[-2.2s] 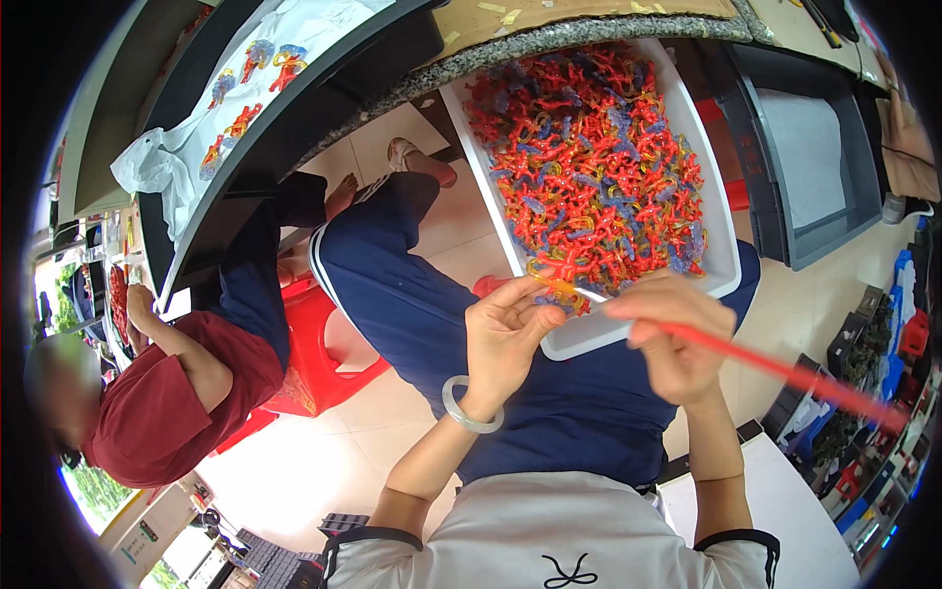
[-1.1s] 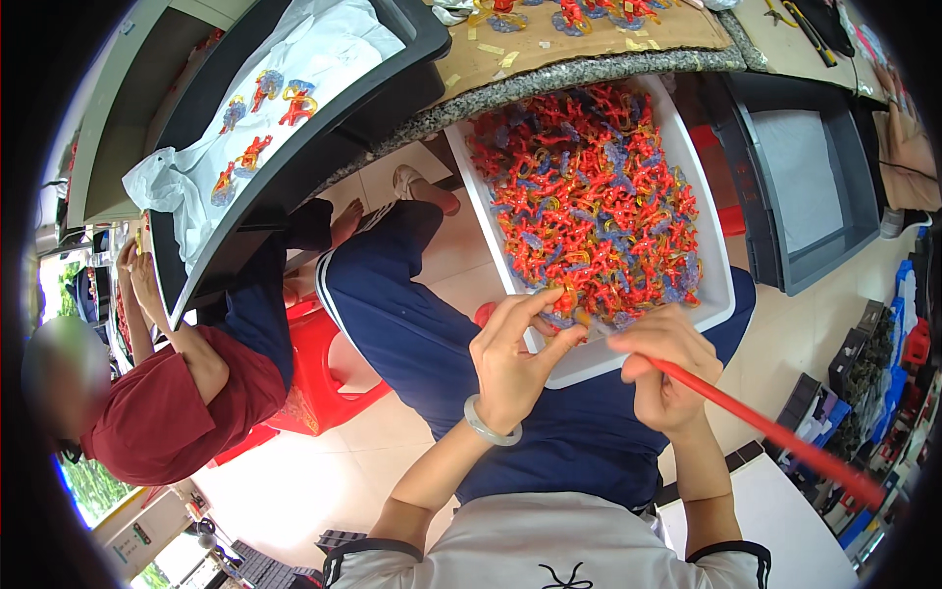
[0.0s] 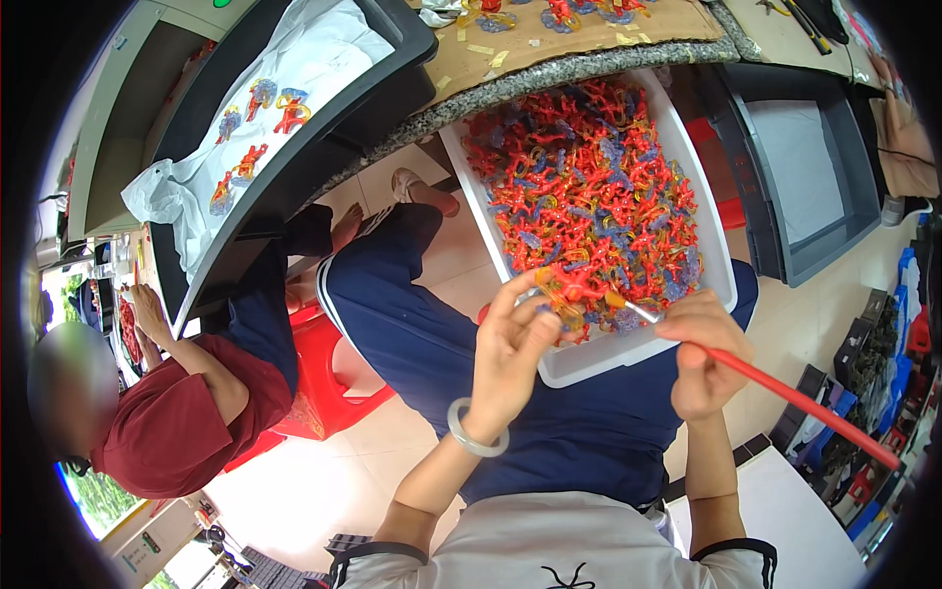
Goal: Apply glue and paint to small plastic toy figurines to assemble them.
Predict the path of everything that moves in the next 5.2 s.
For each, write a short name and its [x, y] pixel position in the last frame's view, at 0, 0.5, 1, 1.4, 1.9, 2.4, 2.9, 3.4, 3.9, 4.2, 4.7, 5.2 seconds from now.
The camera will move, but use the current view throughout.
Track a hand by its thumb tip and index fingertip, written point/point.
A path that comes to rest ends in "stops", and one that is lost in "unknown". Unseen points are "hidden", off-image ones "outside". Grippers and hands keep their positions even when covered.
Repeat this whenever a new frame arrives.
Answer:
red-handled paintbrush: [762, 378] [726, 395] [791, 376] [773, 349] [757, 346] [665, 334] [683, 326] [744, 385] [756, 362] [770, 372] [694, 369] [682, 357]
red, yellow and blue toy figurine: [571, 292] [566, 314] [481, 290] [249, 98] stops
red, yellow and blue toy figurine: hidden hidden hidden hidden hidden [599, 269] [579, 270] [602, 294] [603, 298] [601, 300] [613, 305] [605, 298]
left hand: [565, 318]/[541, 278] [550, 296]/[590, 293] [407, 284]/[418, 274] [457, 207]/[457, 174] [588, 183]/[580, 175] [589, 270]/[581, 277] [568, 257]/[566, 262] [613, 316]/[598, 261] [610, 324]/[595, 269] [613, 330]/[593, 273] [617, 329]/[599, 280] [594, 325]/[591, 279]
right hand: [656, 352]/[658, 332] [615, 364]/[616, 343] [715, 350]/[703, 328] [718, 291]/[709, 283] [701, 305]/[696, 299] [617, 290]/[633, 271] [663, 265]/[665, 256] [649, 329]/[649, 308] [656, 334]/[652, 324] [650, 336]/[648, 325] [647, 306]/[660, 296] [645, 300]/[655, 295]

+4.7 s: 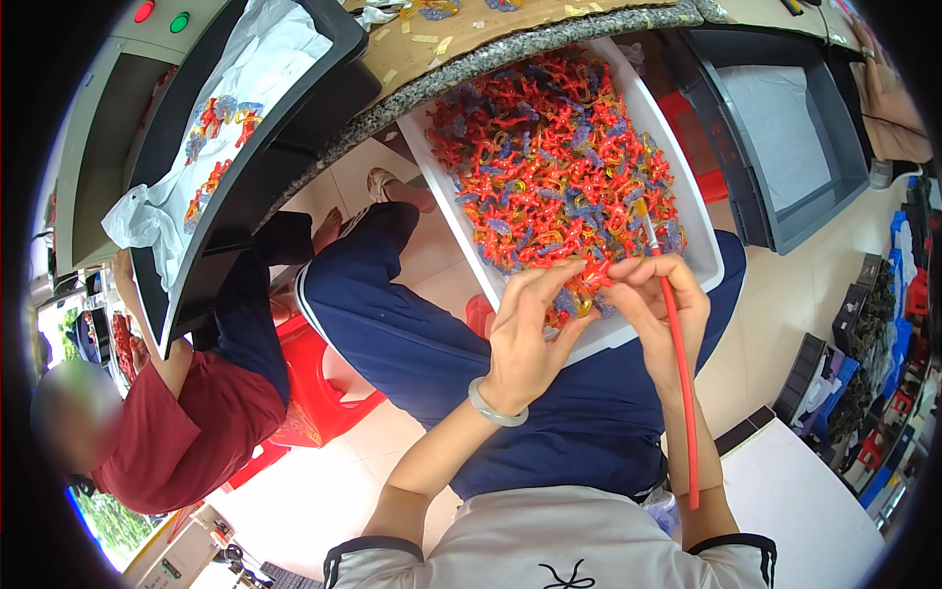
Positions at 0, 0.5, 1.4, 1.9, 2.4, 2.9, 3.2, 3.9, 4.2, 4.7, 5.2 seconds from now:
red-handled paintbrush: [679, 348] [665, 336] [773, 234] [765, 247] [757, 313] [689, 383] [685, 384] [693, 380] [706, 419] [733, 354] [713, 390]
red, yellow and blue toy figurine: [586, 286] [578, 279] [574, 282] [582, 288] [576, 287] [559, 282] [558, 285] [551, 287] [556, 286] [554, 288] [563, 293]
left hand: [594, 311]/[568, 261] [569, 309]/[564, 261] [556, 297]/[558, 267] [563, 306]/[563, 273] [562, 305]/[555, 271] [558, 297]/[544, 262] [567, 300]/[548, 257] [558, 303]/[535, 259] [559, 301]/[540, 263] [544, 293]/[538, 266] [562, 310]/[547, 277]
right hand: [623, 284]/[635, 273] [620, 278]/[631, 273] [640, 247]/[636, 247] [634, 288]/[628, 288] [612, 322]/[615, 309] [593, 318]/[605, 298] [592, 314]/[601, 295] [595, 321]/[603, 303] [592, 328]/[606, 313] [605, 312]/[609, 302] [608, 302]/[610, 291]

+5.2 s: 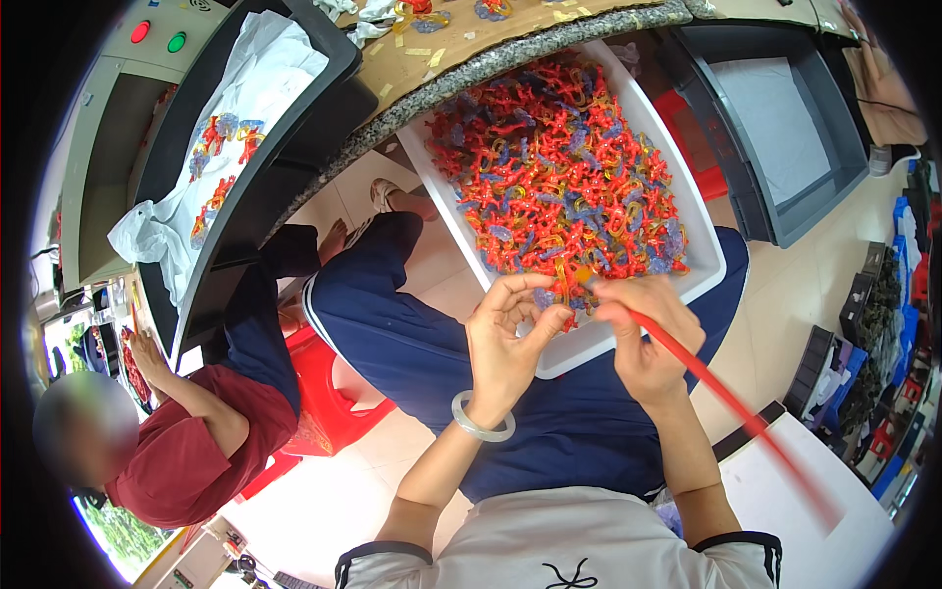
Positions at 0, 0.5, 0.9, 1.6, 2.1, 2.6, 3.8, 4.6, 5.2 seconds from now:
red-handled paintbrush: [715, 386] [665, 346] [644, 356] [718, 297] [709, 361] [720, 358] [735, 362] [664, 338] [627, 349]
red, yellow and blue toy figurine: [564, 294] [567, 303] [564, 297] [563, 304] [566, 308] [566, 306] [566, 318] [563, 309] [566, 308]
left hand: [563, 312]/[547, 280] [570, 302]/[555, 266] [563, 310]/[553, 262] [563, 324]/[563, 267] [565, 321]/[569, 273] [569, 326]/[565, 271] [566, 337]/[559, 283] [550, 318]/[555, 290] [554, 307]/[550, 260]
right hand: [607, 302]/[608, 290] [584, 304]/[596, 291] [590, 309]/[594, 296] [638, 299]/[617, 292] [611, 313]/[611, 299] [615, 316]/[615, 302] [626, 335]/[619, 334] [593, 318]/[611, 296] [561, 344]/[590, 330]

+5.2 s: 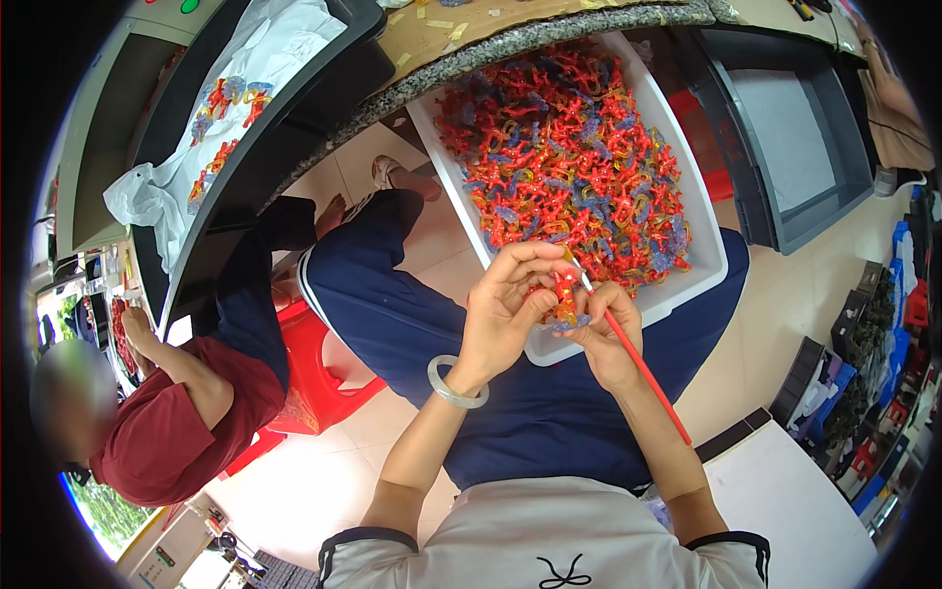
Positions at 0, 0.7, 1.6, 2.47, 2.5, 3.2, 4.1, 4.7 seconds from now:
red-handled paintbrush: [626, 343] [683, 337] [692, 357] [668, 325] [667, 325] [708, 327] [764, 324] [775, 321]
red, yellow and blue toy figurine: [567, 299] [264, 43] stops
red, yellow and blue toy figurine: hidden hidden hidden [574, 276] [574, 278] [573, 292] [430, 286] hidden
left hand: [556, 296]/[555, 249] [295, 172]/[289, 128] [543, 174]/[546, 160] [571, 299]/[577, 293] [573, 302]/[579, 297] [574, 304]/[583, 279] [421, 293]/[423, 250] [111, 99]/[119, 82]
right hand: [560, 334]/[590, 322] [637, 288]/[655, 289] [648, 297]/[656, 298] [609, 272]/[621, 261] [606, 273]/[619, 261] [659, 266]/[648, 242] [685, 283]/[669, 276] [720, 284]/[703, 275]

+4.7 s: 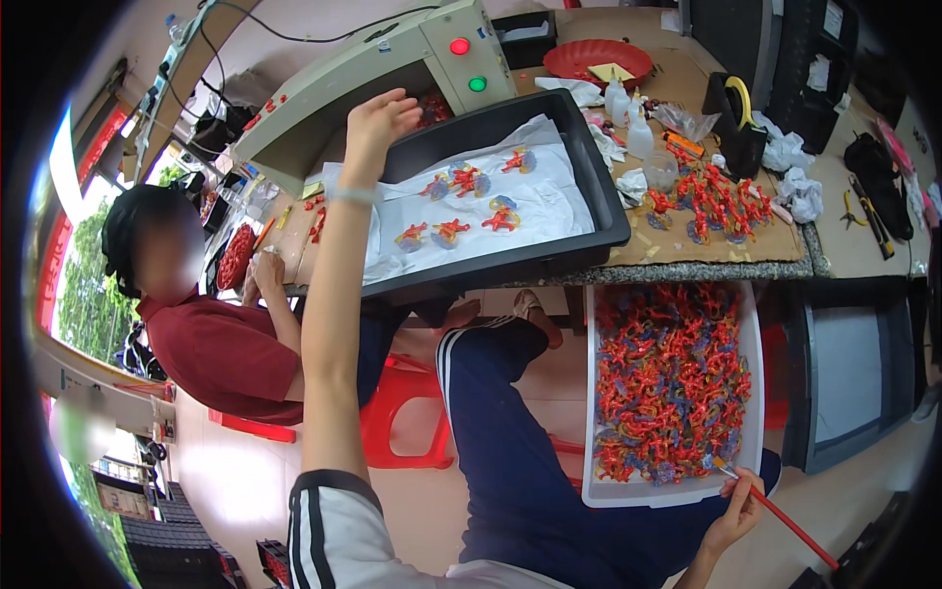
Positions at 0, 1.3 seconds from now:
red-handled paintbrush: [777, 512] [693, 497]
left hand: [399, 103]/[405, 93] [651, 441]/[655, 423]
right hand: [747, 478]/[738, 471] [680, 453]/[690, 442]

